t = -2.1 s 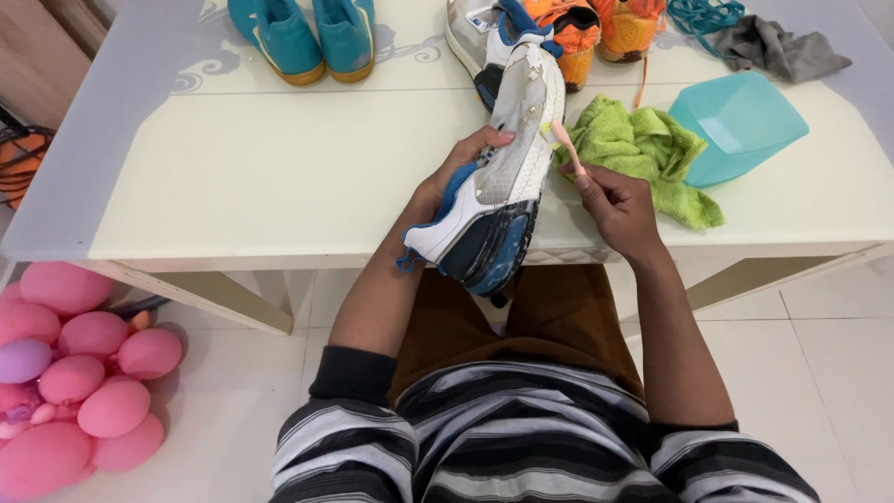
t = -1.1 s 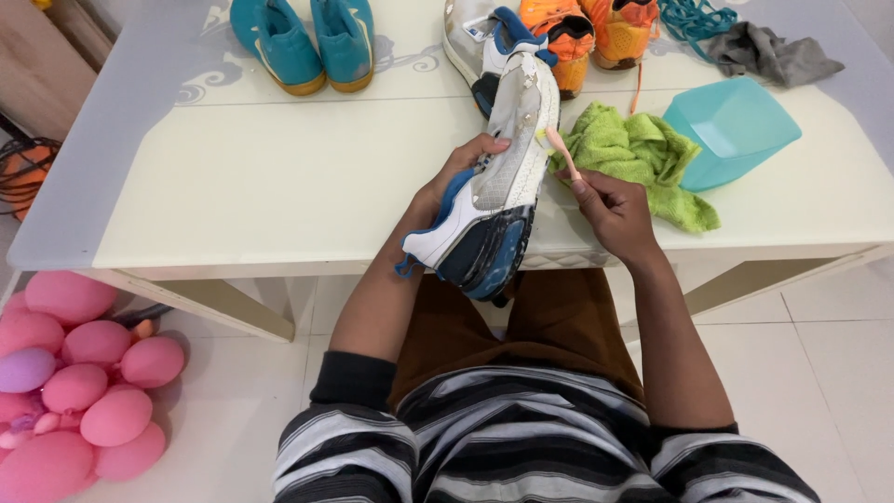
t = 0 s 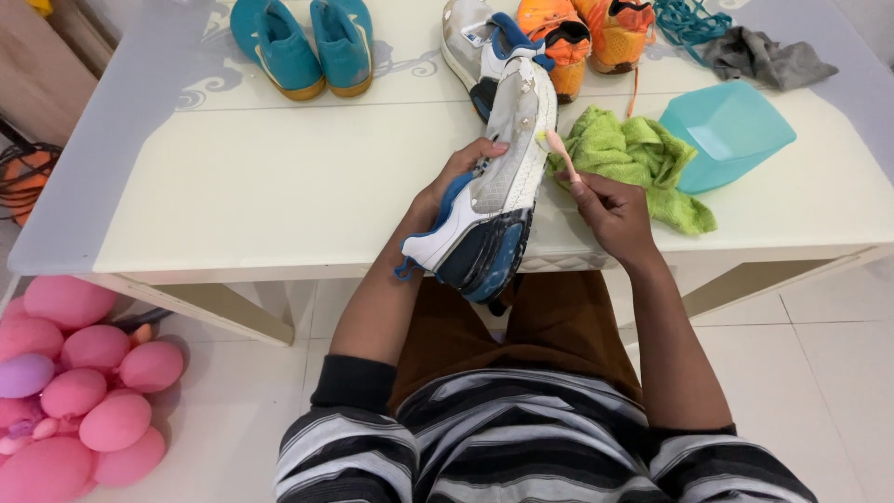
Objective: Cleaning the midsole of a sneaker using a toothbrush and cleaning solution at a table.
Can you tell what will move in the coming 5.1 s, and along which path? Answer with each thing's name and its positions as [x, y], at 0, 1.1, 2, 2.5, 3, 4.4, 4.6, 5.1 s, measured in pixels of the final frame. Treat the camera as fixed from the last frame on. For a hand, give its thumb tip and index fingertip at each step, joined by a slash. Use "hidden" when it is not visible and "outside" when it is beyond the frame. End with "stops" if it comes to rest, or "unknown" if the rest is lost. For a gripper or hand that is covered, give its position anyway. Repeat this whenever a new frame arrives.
pink toothbrush: [568, 163] [572, 156] [574, 152] [578, 160] [571, 190] [558, 181] [562, 145] [568, 178]
left hand: [500, 144]/[517, 151] [502, 146]/[522, 154] [507, 155]/[530, 164] [508, 154]/[529, 165] [504, 152]/[523, 162] [504, 148]/[525, 161] [504, 146]/[526, 160] [499, 143]/[517, 155]
right hand: [574, 184]/[563, 173] [577, 179]/[565, 168] [583, 176]/[574, 169] [582, 188]/[575, 185] [575, 217]/[571, 208] [564, 200]/[558, 191] [569, 176]/[566, 161] [583, 205]/[572, 190]

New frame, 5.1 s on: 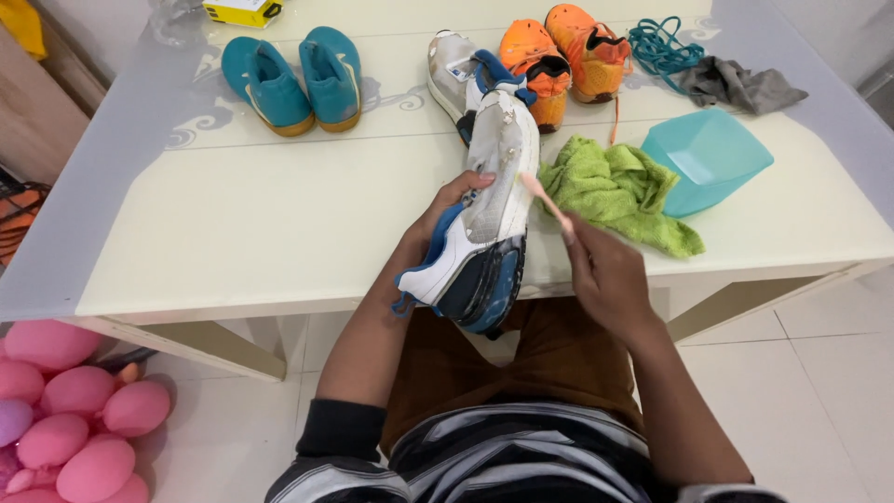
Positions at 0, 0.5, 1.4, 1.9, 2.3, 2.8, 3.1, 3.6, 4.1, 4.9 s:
white, gray and blue sneaker: [486, 217] [488, 220] [485, 221] [484, 221] [486, 218] [481, 216] [481, 217] [475, 225] [472, 228] [497, 221]
pink toothbrush: [553, 208] [553, 210] [545, 233] [547, 245] [551, 215] [531, 277] [613, 219] [736, 150] [720, 166] [743, 144]
left hand: [486, 176]/[505, 186] [489, 177]/[506, 189] [490, 179]/[508, 190] [487, 176]/[505, 186] [479, 171]/[495, 179] [485, 175]/[503, 184] [504, 180]/[526, 193] [478, 186]/[492, 195] [490, 192]/[502, 203] [496, 188]/[500, 193]
right hand: [569, 235]/[558, 220] [562, 243]/[559, 222] [569, 254]/[559, 241] [571, 271]/[560, 257] [572, 243]/[560, 233] [561, 301]/[541, 283] [641, 257]/[624, 247] [790, 153]/[799, 161] [758, 165]/[746, 173] [780, 143]/[795, 162]

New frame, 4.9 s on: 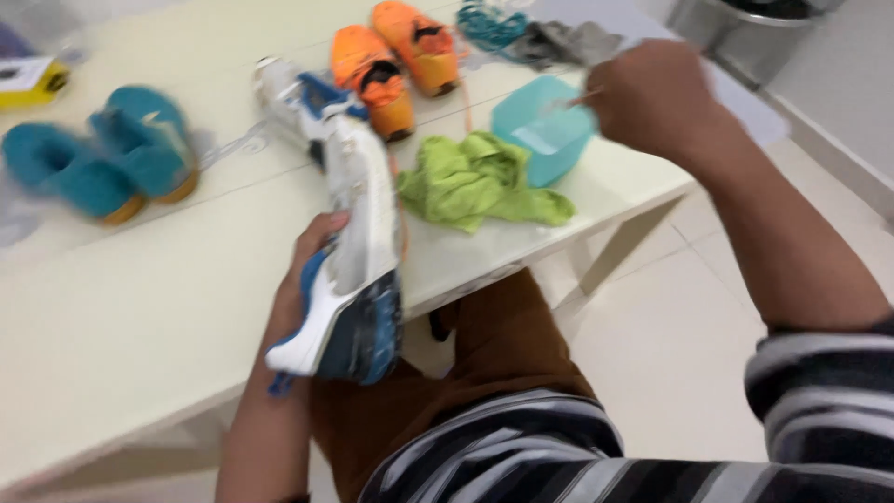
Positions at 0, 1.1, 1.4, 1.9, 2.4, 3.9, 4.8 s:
pink toothbrush: [567, 103] [398, 170] [405, 183] [404, 199] [403, 184] [406, 179] [404, 175]
left hand: [339, 223]/[350, 224] [345, 204]/[370, 208] [348, 205]/[375, 208] [343, 206]/[370, 207] stops
right hand: [597, 95]/[614, 110] [424, 196]/[421, 177] [428, 205]/[422, 192] [429, 217]/[422, 206] [430, 207]/[424, 197] stops

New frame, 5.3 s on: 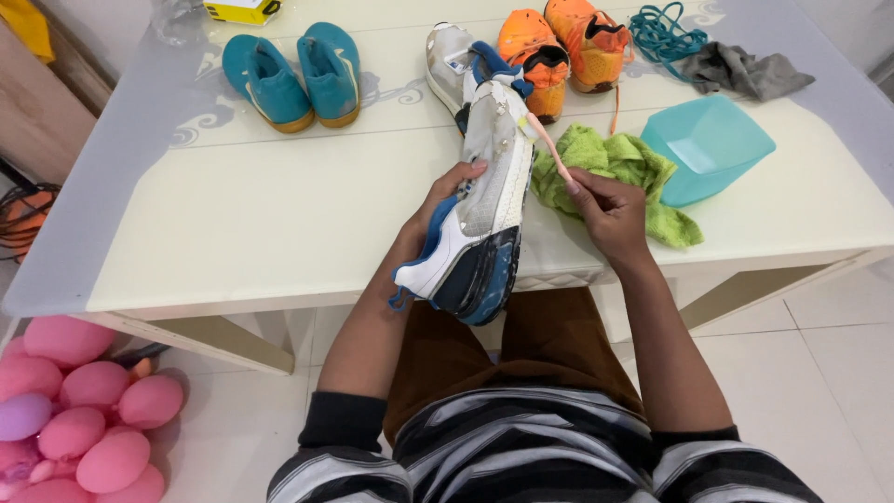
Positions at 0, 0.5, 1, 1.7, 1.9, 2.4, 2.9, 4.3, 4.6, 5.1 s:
pink toothbrush: [553, 151] [556, 145] [556, 145] [555, 149] [552, 155] [540, 231] [539, 195] [549, 182] [551, 204] [549, 206]
right hand: [571, 183]/[567, 171] [572, 180]/[567, 168] [570, 180]/[565, 166] [572, 181]/[565, 170] [564, 183]/[561, 178] [560, 253]/[574, 286] [562, 229]/[557, 218] [565, 213]/[565, 215] [569, 233]/[578, 257] [559, 236]/[563, 245]

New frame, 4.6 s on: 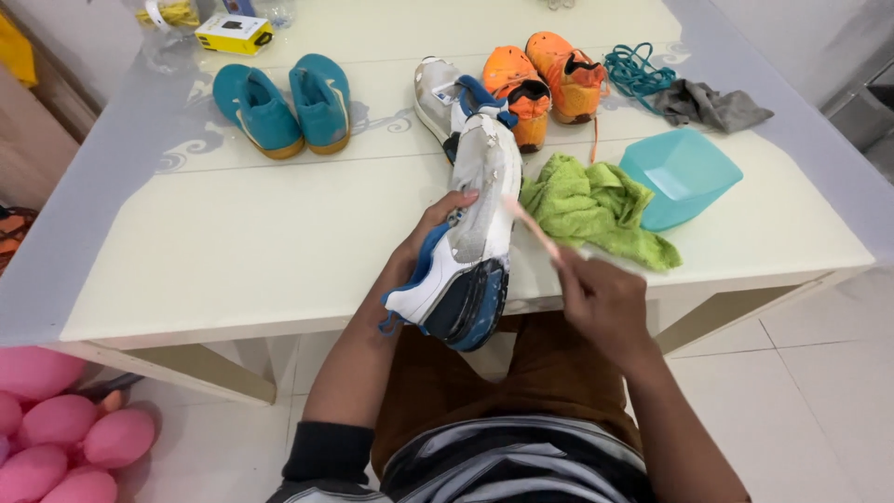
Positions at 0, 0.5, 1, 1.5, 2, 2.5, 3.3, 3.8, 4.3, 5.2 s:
white, gray and blue sneaker: [469, 235] [469, 227] [469, 226] [472, 225] [472, 216] [462, 206] [469, 213] [459, 211] stops
pink toothbrush: [536, 231] [535, 232] [533, 221] [532, 244] [538, 252] [531, 242] [519, 179] [661, 204] [709, 158] [697, 181]
left hand: [472, 192]/[490, 206] [471, 186]/[489, 199] [468, 185]/[483, 197] [478, 177]/[485, 178] [469, 160]/[478, 160] [447, 164]/[454, 152] [461, 159]/[487, 165] [503, 221]/[487, 169] [490, 236]/[485, 196] [485, 201]/[490, 192]
right hand: [554, 258]/[563, 281] [545, 261]/[549, 269] [545, 251]/[545, 251] [553, 281]/[552, 275] [558, 286]/[551, 275] [557, 275]/[551, 262] [538, 211]/[537, 204] [683, 247]/[681, 226] [741, 177]/[737, 164] [747, 168]/[732, 187]

